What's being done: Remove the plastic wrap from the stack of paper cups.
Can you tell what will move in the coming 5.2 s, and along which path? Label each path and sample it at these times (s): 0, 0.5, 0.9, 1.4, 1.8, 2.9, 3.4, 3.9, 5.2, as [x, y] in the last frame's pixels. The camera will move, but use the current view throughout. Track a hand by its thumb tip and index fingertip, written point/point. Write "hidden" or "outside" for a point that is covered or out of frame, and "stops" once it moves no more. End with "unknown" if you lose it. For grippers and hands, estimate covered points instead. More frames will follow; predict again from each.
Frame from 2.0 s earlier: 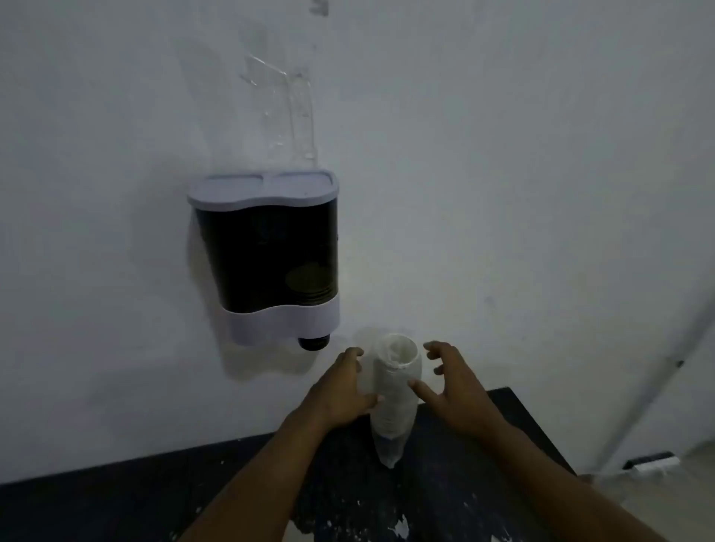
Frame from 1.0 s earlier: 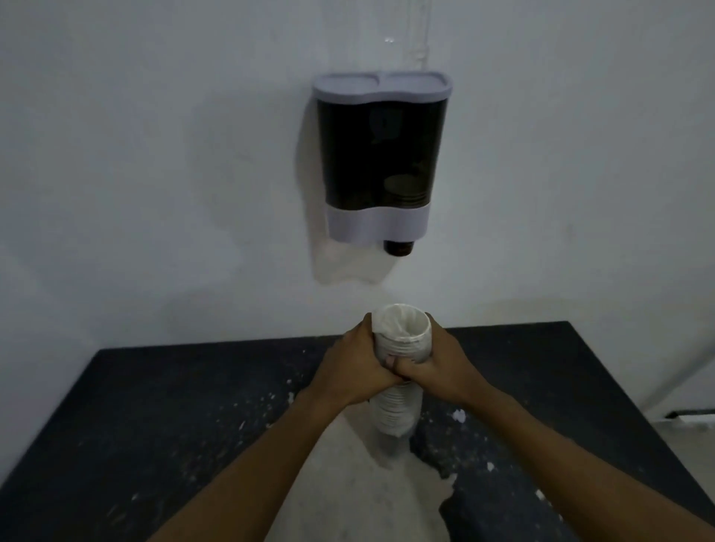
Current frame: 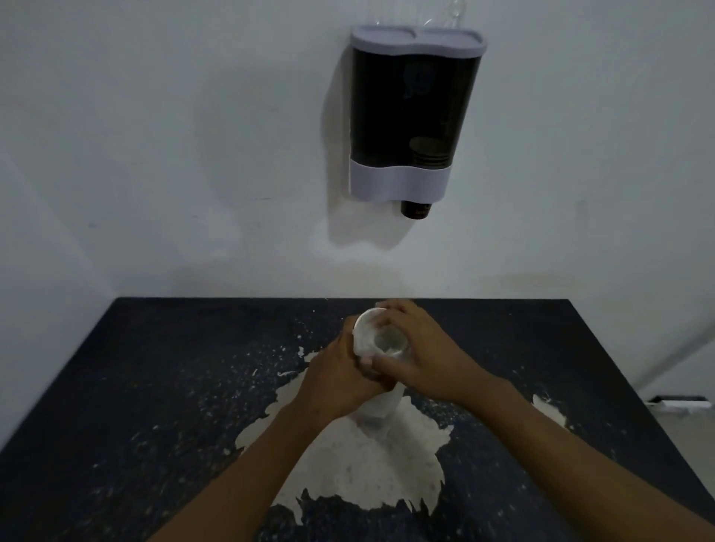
stack of paper cups: [380, 369] [382, 369] [387, 369] [382, 356] [380, 363] [400, 378] [393, 365] [390, 365] [387, 367]
translucent plastic wrap: [380, 367] [388, 332] [395, 319] [386, 309] [387, 293] [406, 291] [403, 284] [383, 283] [401, 314]
left hand: [400, 372]/[376, 319] [406, 374]/[374, 312] [400, 310]/[390, 290] [376, 275]/[379, 269] [366, 221]/[370, 228] [409, 298]/[390, 238] [362, 339]/[369, 324] [359, 342]/[364, 342] [357, 359]/[363, 362]
right hand: [363, 361]/[366, 324] [404, 273]/[405, 280] [418, 250]/[405, 240] [395, 279]/[395, 271] [433, 232]/[433, 239] [442, 253]/[453, 207] [428, 345]/[427, 311] [422, 338]/[426, 311] [415, 358]/[420, 340]

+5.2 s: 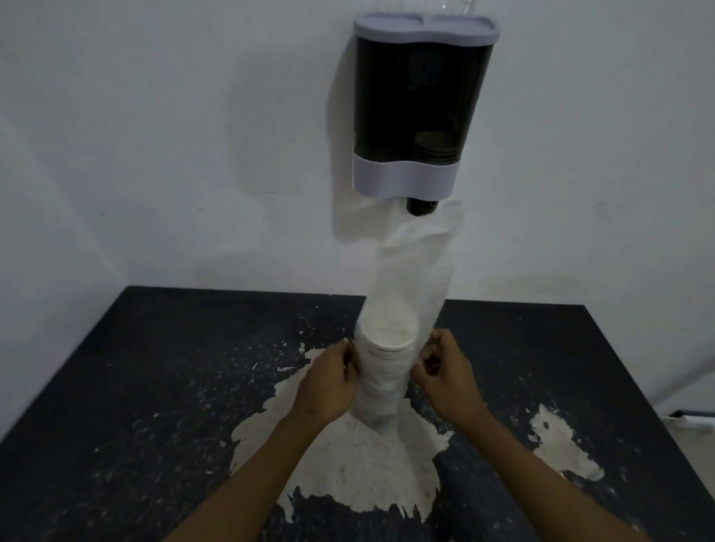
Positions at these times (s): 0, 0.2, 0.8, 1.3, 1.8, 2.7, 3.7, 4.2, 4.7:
translucent plastic wrap: [400, 315] [380, 317] [386, 315] [389, 312] [397, 312] [405, 321] [393, 334] [408, 341] [389, 363]
left hand: [353, 359]/[359, 363] [352, 364]/[357, 366] [354, 377]/[363, 381] [353, 355]/[368, 365] [355, 361]/[362, 365] [358, 370]/[364, 374] [356, 377]/[360, 384] [357, 383]/[362, 386] [351, 399]/[352, 409]
right hand: [413, 361]/[419, 344] [411, 361]/[416, 344] [408, 347]/[410, 338] [418, 364]/[423, 351] [420, 359]/[427, 343] [418, 370]/[421, 361] [417, 382]/[419, 372] [413, 387]/[416, 372] [417, 399]/[417, 391]

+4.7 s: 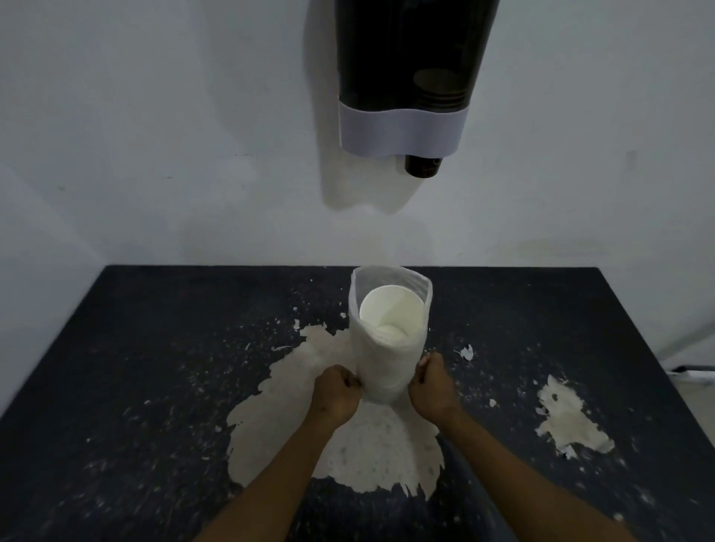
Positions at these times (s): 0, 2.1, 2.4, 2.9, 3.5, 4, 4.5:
translucent plastic wrap: [389, 341] [388, 351] [388, 350] [386, 348] [381, 361] [384, 362] [386, 366]
left hand: [349, 380]/[350, 391] [389, 408]/[363, 360] [341, 345]/[348, 335] [361, 363]/[362, 362] [359, 371]/[360, 374] [358, 373]/[360, 384] [356, 366]/[359, 371]
right hand: [420, 378]/[420, 369] [399, 407]/[400, 359] [426, 355]/[409, 351] [414, 367]/[412, 373] [406, 374]/[409, 384] [404, 374]/[410, 383] [399, 373]/[403, 379]

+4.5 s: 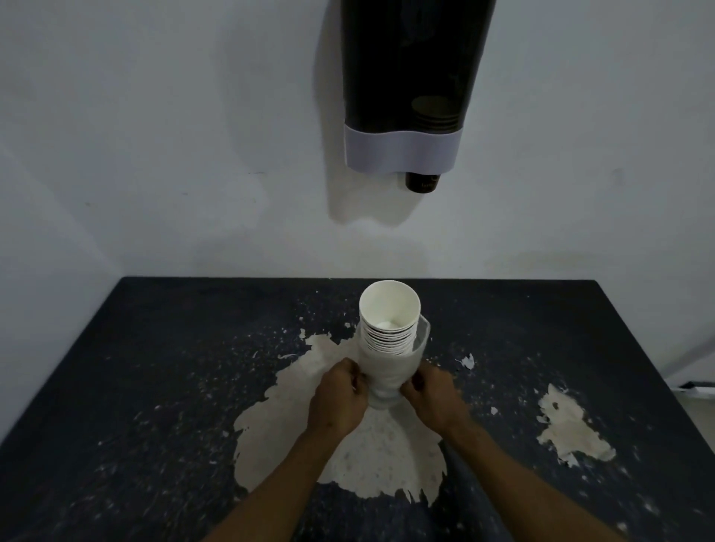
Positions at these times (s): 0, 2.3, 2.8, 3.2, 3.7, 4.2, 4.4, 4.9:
stack of paper cups: [388, 341] [431, 303] [421, 309] [420, 302] [421, 291] [418, 288] [425, 281] [454, 263]
translucent plastic wrap: [389, 372] hidden hidden hidden [360, 320] [377, 332] [374, 332] [377, 322]
right hand: [401, 379]/[406, 384] [448, 273]/[473, 252] [447, 278]/[465, 262] [440, 271]/[464, 255] [432, 269]/[449, 255] [396, 294]/[419, 269] [395, 300]/[412, 272] [424, 275]/[431, 271]

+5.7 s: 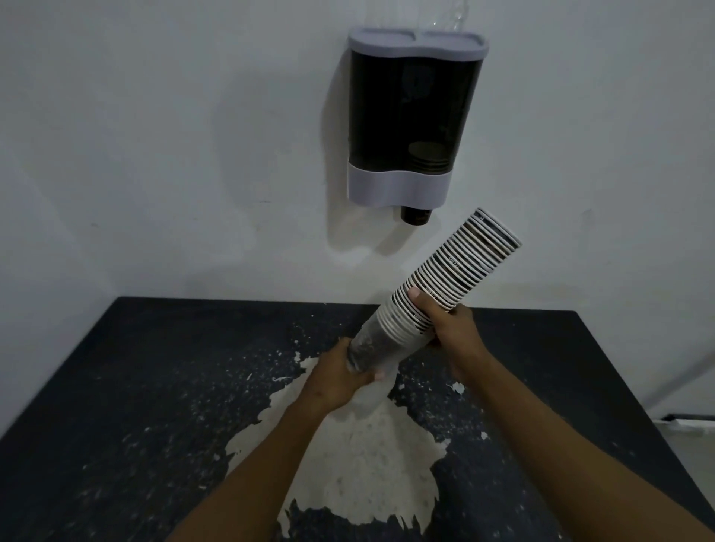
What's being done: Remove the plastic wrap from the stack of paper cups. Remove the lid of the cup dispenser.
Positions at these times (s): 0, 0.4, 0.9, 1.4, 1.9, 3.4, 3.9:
stack of paper cups: [438, 287] [456, 281] [451, 285] [411, 323] stops
translucent plastic wrap: [378, 355] [366, 353] [354, 372] [352, 373] [353, 372] [494, 432] [510, 413]
left hand: [383, 372]/[360, 346] [340, 365]/[346, 342] [347, 352]/[346, 377] [336, 374]/[342, 370] [340, 373]/[343, 372] [499, 412]/[489, 404] [506, 388]/[491, 381]
right hand: [411, 294]/[420, 288] [423, 289]/[435, 284] [418, 300]/[435, 291] [388, 347]/[404, 320] [394, 370]/[429, 334] [495, 455]/[491, 456] [537, 394]/[517, 405]

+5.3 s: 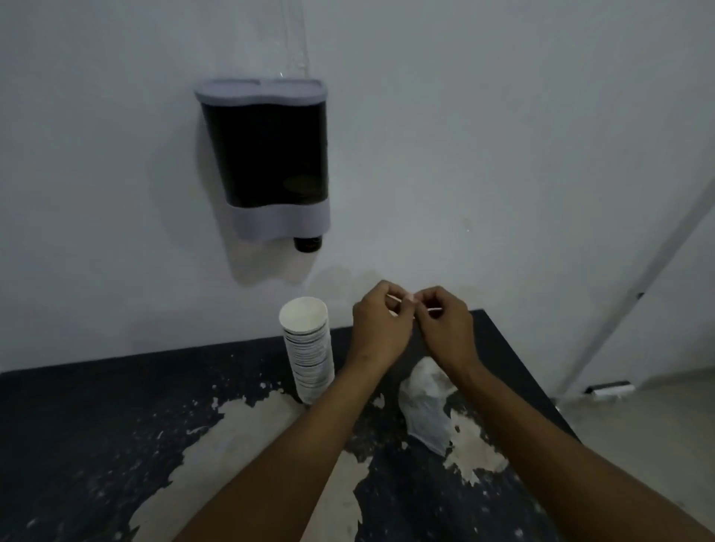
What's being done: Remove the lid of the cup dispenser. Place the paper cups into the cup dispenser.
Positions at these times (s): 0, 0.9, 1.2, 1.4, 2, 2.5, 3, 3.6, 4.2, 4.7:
lavender dispenser lid: [261, 92] [270, 95] [261, 82] [242, 48] [127, 208] [151, 403] [189, 444] stops
left hand: [408, 295]/[409, 298] [231, 77]/[196, 74] [217, 63]/[222, 84] [172, 36]/[160, 37] [32, 211]/[30, 204] [83, 422]/[89, 410] [133, 469]/[144, 467] [143, 475]/[145, 458] [244, 462]/[256, 460] [320, 406]/[295, 370]
right hand: [414, 301]/[411, 304] [300, 105]/[326, 86] [289, 87]/[309, 85] [294, 46]/[299, 56] [185, 191]/[186, 175] [200, 390]/[200, 377] [225, 438]/[237, 427] [217, 472]/[229, 441] [285, 452]/[280, 456] [305, 383]/[336, 353]

